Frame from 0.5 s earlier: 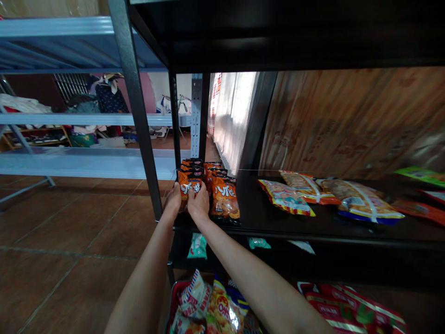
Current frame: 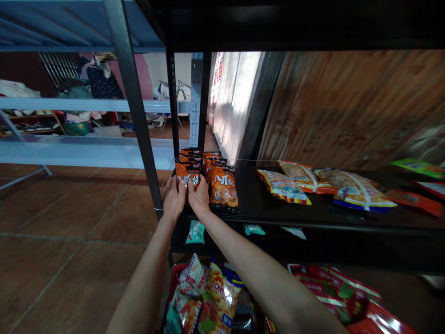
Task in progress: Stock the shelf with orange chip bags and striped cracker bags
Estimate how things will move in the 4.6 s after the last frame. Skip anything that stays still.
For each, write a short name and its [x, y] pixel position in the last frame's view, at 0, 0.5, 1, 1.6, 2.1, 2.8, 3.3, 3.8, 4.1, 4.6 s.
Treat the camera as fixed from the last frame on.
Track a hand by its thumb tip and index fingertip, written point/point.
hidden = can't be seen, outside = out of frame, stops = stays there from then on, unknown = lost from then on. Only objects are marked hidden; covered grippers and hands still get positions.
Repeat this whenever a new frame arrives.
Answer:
right hand: [191, 181]/[200, 175] [189, 184]/[199, 176] [190, 183]/[200, 173] [191, 183]/[199, 176] [193, 184]/[196, 179] [191, 183]/[199, 177] [213, 200]/[217, 184] [249, 207]/[252, 193] [238, 191]/[241, 183] [228, 181]/[229, 182]

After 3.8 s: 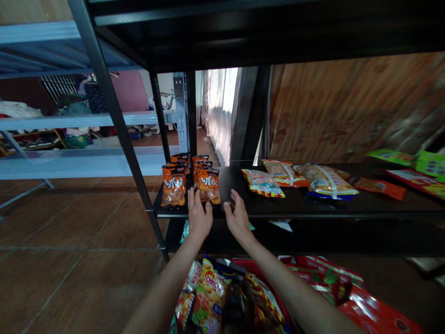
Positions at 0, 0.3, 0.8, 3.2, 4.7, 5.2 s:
left hand: [206, 204]/[199, 191] [206, 186]/[196, 178] [206, 175]/[192, 174] [197, 169]/[198, 168] unknown
right hand: [227, 202]/[230, 190] [219, 190]/[223, 182] [212, 181]/[214, 182] [223, 166]/[214, 170] unknown

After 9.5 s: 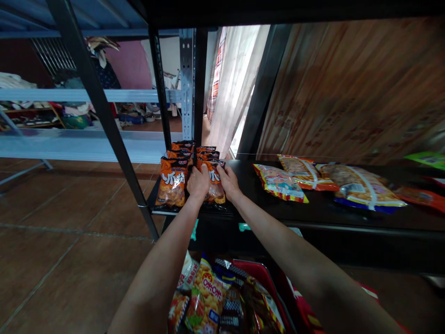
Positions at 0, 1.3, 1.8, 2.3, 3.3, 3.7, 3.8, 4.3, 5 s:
left hand: [203, 165]/[197, 169] outside unknown

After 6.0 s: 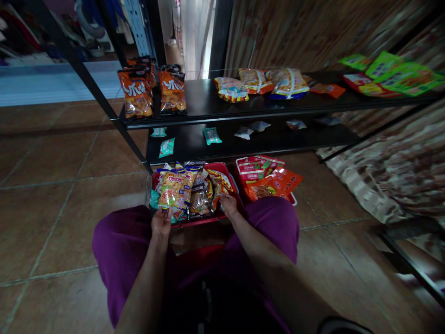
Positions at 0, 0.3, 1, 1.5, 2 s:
yellow and blue snack bag: [175, 190] [183, 193] [194, 202] [193, 201] [192, 192]
left hand: [161, 209]/[163, 202] [170, 208]/[171, 204] [183, 216]/[181, 214] [187, 215]/[183, 212] [185, 210]/[185, 206]

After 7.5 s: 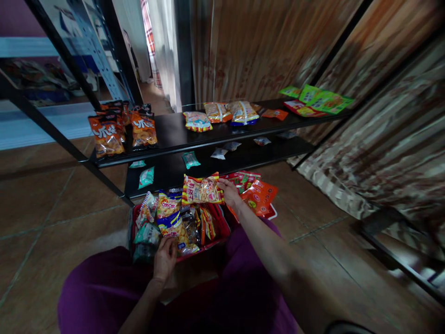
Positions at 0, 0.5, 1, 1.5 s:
red and yellow striped cracker bag: [203, 190] [195, 193] [188, 199] [197, 205]
left hand: [173, 246]/[177, 243] [180, 199]/[180, 199] [171, 194]/[169, 192] [180, 191]/[183, 191]
right hand: [217, 184]/[218, 183] [209, 183]/[211, 178] [207, 201]/[204, 197] [205, 196]/[197, 187]

